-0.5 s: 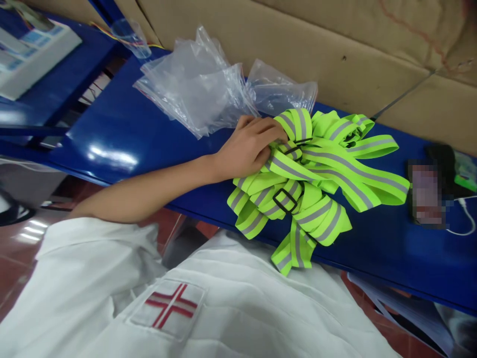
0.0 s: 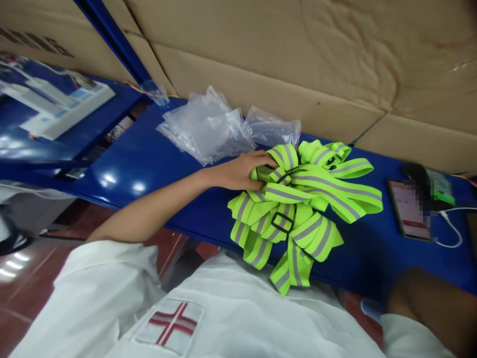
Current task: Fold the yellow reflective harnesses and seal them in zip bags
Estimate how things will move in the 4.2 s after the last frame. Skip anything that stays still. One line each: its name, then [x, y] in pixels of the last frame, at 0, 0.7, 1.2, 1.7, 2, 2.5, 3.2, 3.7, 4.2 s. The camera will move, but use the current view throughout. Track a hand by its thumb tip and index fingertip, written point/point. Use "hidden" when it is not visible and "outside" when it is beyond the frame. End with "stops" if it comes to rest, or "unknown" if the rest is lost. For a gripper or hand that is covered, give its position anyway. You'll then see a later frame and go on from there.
yellow reflective harness: [317, 177] [327, 148] [332, 154] [334, 162] [324, 164] [331, 159] [331, 147] [328, 149] [326, 151]
left hand: [260, 186]/[280, 171] [343, 33]/outside [338, 122]/[395, 62] [333, 126]/[424, 39] [325, 121]/[342, 80] [351, 117]/[414, 11] outside/[348, 9] [356, 75]/[387, 2] [323, 109]/outside

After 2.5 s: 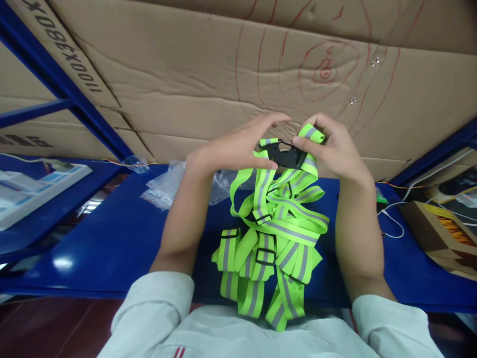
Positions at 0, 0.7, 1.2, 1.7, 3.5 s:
left hand: [281, 169]/[291, 123] [269, 124]/[262, 124] [275, 151]/[278, 121] [266, 166]/[271, 114] [269, 168]/[279, 161]
right hand: [290, 140]/[302, 140] [303, 170]/[302, 154] [290, 159]/[287, 152] [290, 156]/[290, 154] [284, 165]/[275, 144]

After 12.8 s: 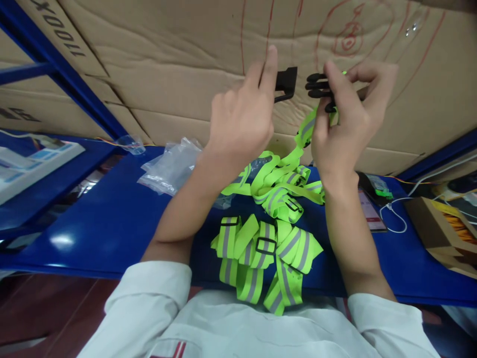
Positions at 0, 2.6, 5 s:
yellow reflective harness: [277, 174] [275, 156] [291, 139]
left hand: [271, 106]/[279, 50] [284, 119]/[299, 80] [304, 91]/[311, 112]
right hand: [329, 105]/[319, 62] [288, 118]/[285, 67] [354, 43]/[308, 80]

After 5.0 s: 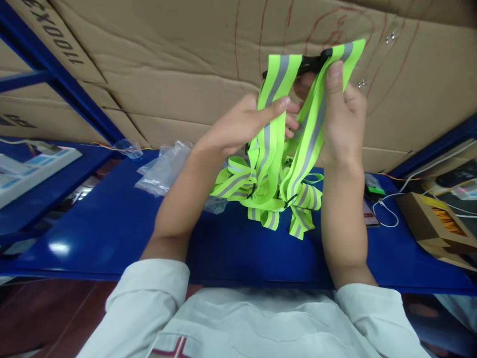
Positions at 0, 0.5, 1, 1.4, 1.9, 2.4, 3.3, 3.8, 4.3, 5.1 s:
yellow reflective harness: [283, 139] [284, 140] [268, 142] [275, 140] [285, 131] [269, 142] [278, 134] [266, 143] [274, 132] [292, 115]
left hand: [292, 95]/[301, 114] [297, 104]/[302, 109] [292, 128]/[297, 101] [297, 154]/[304, 141] [295, 163]/[299, 153] [290, 156]/[286, 149] [289, 165]/[295, 163] [279, 169]/[283, 164] [287, 151]/[291, 149] [286, 161]/[295, 144]
right hand: [333, 53]/[296, 85] [318, 68]/[296, 96] [291, 97]/[293, 53] [298, 95]/[301, 119] [312, 81]/[310, 102] [261, 132]/[263, 108] [300, 81]/[284, 103] [257, 153]/[255, 106] [273, 123]/[281, 98] [318, 74]/[328, 60]

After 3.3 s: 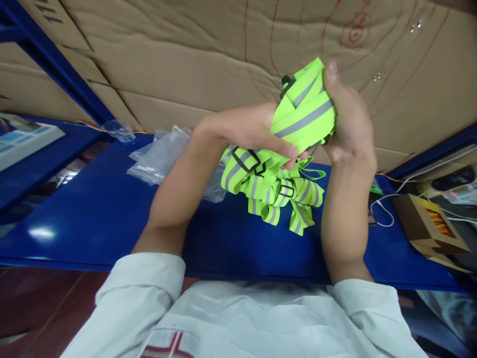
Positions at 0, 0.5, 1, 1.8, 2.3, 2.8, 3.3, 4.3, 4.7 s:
yellow reflective harness: [291, 124] [277, 134] [286, 122] [308, 104] [316, 108] [330, 108] [326, 115] [291, 129] [277, 132]
left hand: [303, 160]/[307, 157] [289, 163]/[293, 158] [299, 144]/[302, 142] [297, 155]/[306, 138] [288, 163]/[292, 156] [293, 150]/[306, 137] [319, 149]/[318, 140] [296, 160]/[296, 157] [297, 146]/[295, 153]
right hand: [322, 65]/[299, 91] [267, 144]/[269, 91] [286, 112]/[298, 84] [346, 58]/[359, 41] [360, 62]/[371, 36] [391, 48]/[399, 40] [355, 64]/[366, 38] [322, 79]/[298, 88] [311, 92]/[288, 106]

